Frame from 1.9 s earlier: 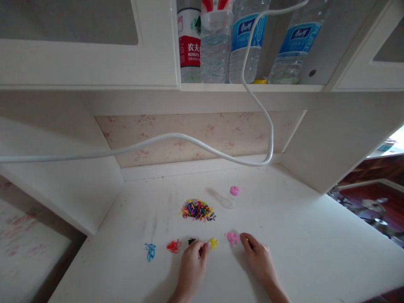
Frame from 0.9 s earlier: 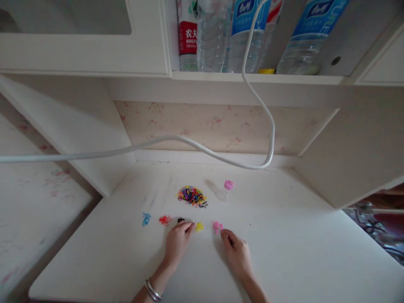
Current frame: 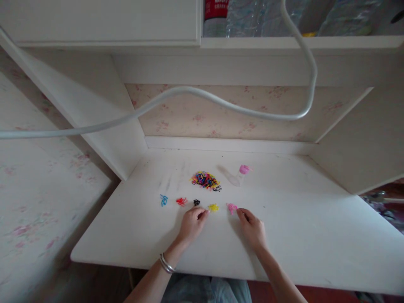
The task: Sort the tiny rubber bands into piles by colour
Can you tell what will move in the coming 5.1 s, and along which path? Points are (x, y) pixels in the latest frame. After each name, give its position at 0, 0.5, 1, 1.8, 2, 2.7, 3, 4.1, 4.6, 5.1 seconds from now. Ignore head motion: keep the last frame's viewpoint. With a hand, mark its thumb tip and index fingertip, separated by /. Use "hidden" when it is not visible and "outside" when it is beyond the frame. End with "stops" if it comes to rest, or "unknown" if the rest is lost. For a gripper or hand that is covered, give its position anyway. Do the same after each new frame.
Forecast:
black rubber band: hidden hidden (219, 189) (198, 200) hidden hidden hidden hidden hidden hidden
yellow rubber band: hidden hidden hidden hidden hidden hidden hidden hidden (219, 187) (211, 192)
left hand: (208, 210)/(208, 218) (206, 217)/(205, 225) (202, 221)/(202, 232) (203, 222)/(201, 233) (203, 221)/(203, 232) (215, 191)/(215, 190) (215, 188)/(215, 190) (196, 201)/(198, 202) (180, 224)/(183, 226) (184, 225)/(186, 229)
right hand: (240, 210)/(236, 211) (229, 198)/(227, 198) (222, 189)/(221, 189) (200, 198)/(201, 205) (215, 198)/(213, 201) (242, 219)/(239, 220) (243, 219)/(239, 221) (242, 217)/(238, 218) (222, 189)/(220, 187) (215, 195)/(214, 196)

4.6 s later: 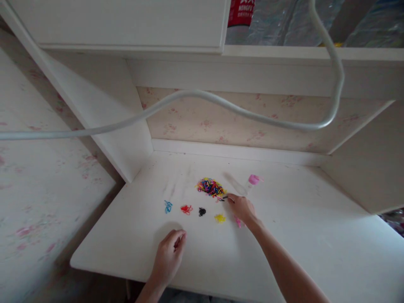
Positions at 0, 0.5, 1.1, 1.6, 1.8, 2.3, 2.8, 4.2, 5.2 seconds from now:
yellow rubber band: (225, 197) (218, 203) (216, 217) hidden hidden hidden hidden hidden hidden
black rubber band: (223, 199) (223, 199) (223, 199) (223, 199) (223, 199) (223, 201) (208, 208) hidden hidden
red rubber band: hidden hidden hidden hidden hidden hidden (218, 198) (218, 198) (194, 210)
left hand: (186, 236)/(187, 238) (189, 237)/(191, 241) (190, 238)/(193, 242) (222, 206)/(221, 205) (223, 202)/(221, 201) (221, 202)/(221, 201) (205, 210)/(206, 211) (188, 219)/(195, 215) (164, 240)/(169, 237)
right hand: (229, 199)/(227, 197) (222, 206)/(220, 207) (220, 214)/(218, 217) (253, 235)/(249, 236) (253, 233)/(248, 235) (253, 233)/(248, 235) (253, 233)/(249, 235) (251, 229)/(247, 232) (199, 212)/(198, 215)

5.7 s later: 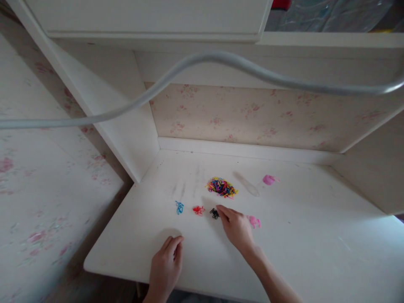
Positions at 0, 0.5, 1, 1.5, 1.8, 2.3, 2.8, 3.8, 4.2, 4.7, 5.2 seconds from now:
red rubber band: hidden hidden hidden hidden hidden (225, 194) (209, 203) hidden hidden hidden hidden
red rubber band: hidden hidden hidden hidden hidden (229, 199) (229, 199) (229, 199) (229, 199) (203, 208) hidden
left hand: (181, 244)/(184, 241) (203, 235)/(206, 231) (228, 205)/(226, 206) (227, 196)/(224, 198) (227, 196)/(224, 197) (225, 195)/(223, 196) (207, 206)/(206, 206) (184, 235)/(185, 231) stops
right hand: (221, 211)/(216, 209) (278, 238)/(273, 236) (275, 239)/(266, 236) (274, 238)/(266, 236) (274, 238)/(266, 236) (274, 238)/(267, 236) (273, 239)/(266, 237) (234, 206)/(232, 203) (231, 200)/(231, 203) (208, 208)/(206, 212) (212, 211)/(210, 215)

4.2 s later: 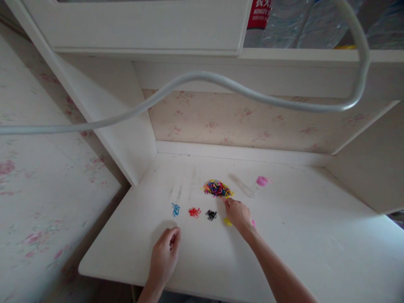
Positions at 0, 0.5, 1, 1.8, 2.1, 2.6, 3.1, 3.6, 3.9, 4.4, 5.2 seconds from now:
red rubber band: (224, 200) (199, 210) hidden hidden hidden hidden hidden hidden hidden hidden hidden
pink rubber band: hidden hidden hidden hidden hidden (229, 198) (249, 219) hidden hidden hidden hidden
left hand: (179, 234)/(182, 233) (180, 234)/(183, 233) (181, 235)/(184, 232) (218, 216)/(220, 217) (229, 202)/(227, 200) (228, 199)/(225, 200) (250, 221)/(250, 222) (219, 226)/(220, 227) (190, 238)/(190, 235) (190, 239)/(192, 238) (191, 240)/(194, 238)
right hand: (226, 201)/(226, 205) (203, 209)/(202, 213) (207, 212)/(205, 216) (267, 241)/(262, 240) (268, 239)/(262, 238) (269, 239)/(262, 239) (268, 239)/(261, 239) (267, 238)/(261, 237) (236, 216)/(232, 218) (214, 196)/(216, 199) (217, 197)/(219, 201)

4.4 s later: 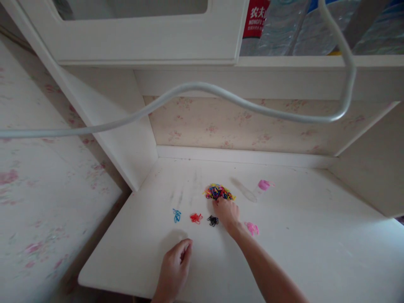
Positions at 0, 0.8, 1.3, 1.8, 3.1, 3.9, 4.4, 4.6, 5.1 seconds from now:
pink rubber band: hidden hidden (220, 198) (228, 200) hidden hidden hidden hidden hidden
pink rubber band: hidden hidden hidden hidden hidden hidden (213, 195) (214, 196) (252, 230)
left hand: (191, 247)/(194, 245) (192, 248)/(195, 245) (193, 248)/(196, 245) (192, 248)/(196, 245) (215, 216)/(216, 219) (217, 199)/(214, 200) (215, 199)/(214, 200) (214, 197)/(214, 199) (251, 231)/(249, 234)
right hand: (216, 201)/(218, 204) (218, 202)/(220, 206) (220, 200)/(220, 203) (229, 203)/(227, 205) (271, 235)/(267, 234) stops

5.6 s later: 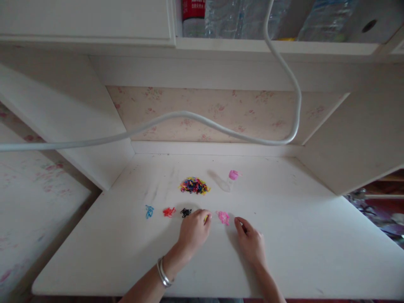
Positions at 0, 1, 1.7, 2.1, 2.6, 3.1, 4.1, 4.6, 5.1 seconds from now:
yellow rubber band: hidden (208, 189) (210, 192) (211, 195) (204, 217) hidden hidden hidden hidden
yellow rubber band: hidden hidden hidden hidden hidden hidden hidden (200, 192) (205, 215)
left hand: (209, 216)/(211, 218) (155, 235)/(153, 247) (157, 235)/(154, 247) (158, 236)/(155, 246) (158, 236)/(155, 246) (169, 233)/(166, 245) (202, 193)/(202, 195) (199, 192)/(199, 194) (201, 215)/(203, 218)
right hand: (237, 221)/(234, 220) (213, 194)/(211, 188) (214, 194)/(215, 198) (214, 196)/(213, 199) (208, 218)/(206, 218) (228, 233)/(226, 234) stops

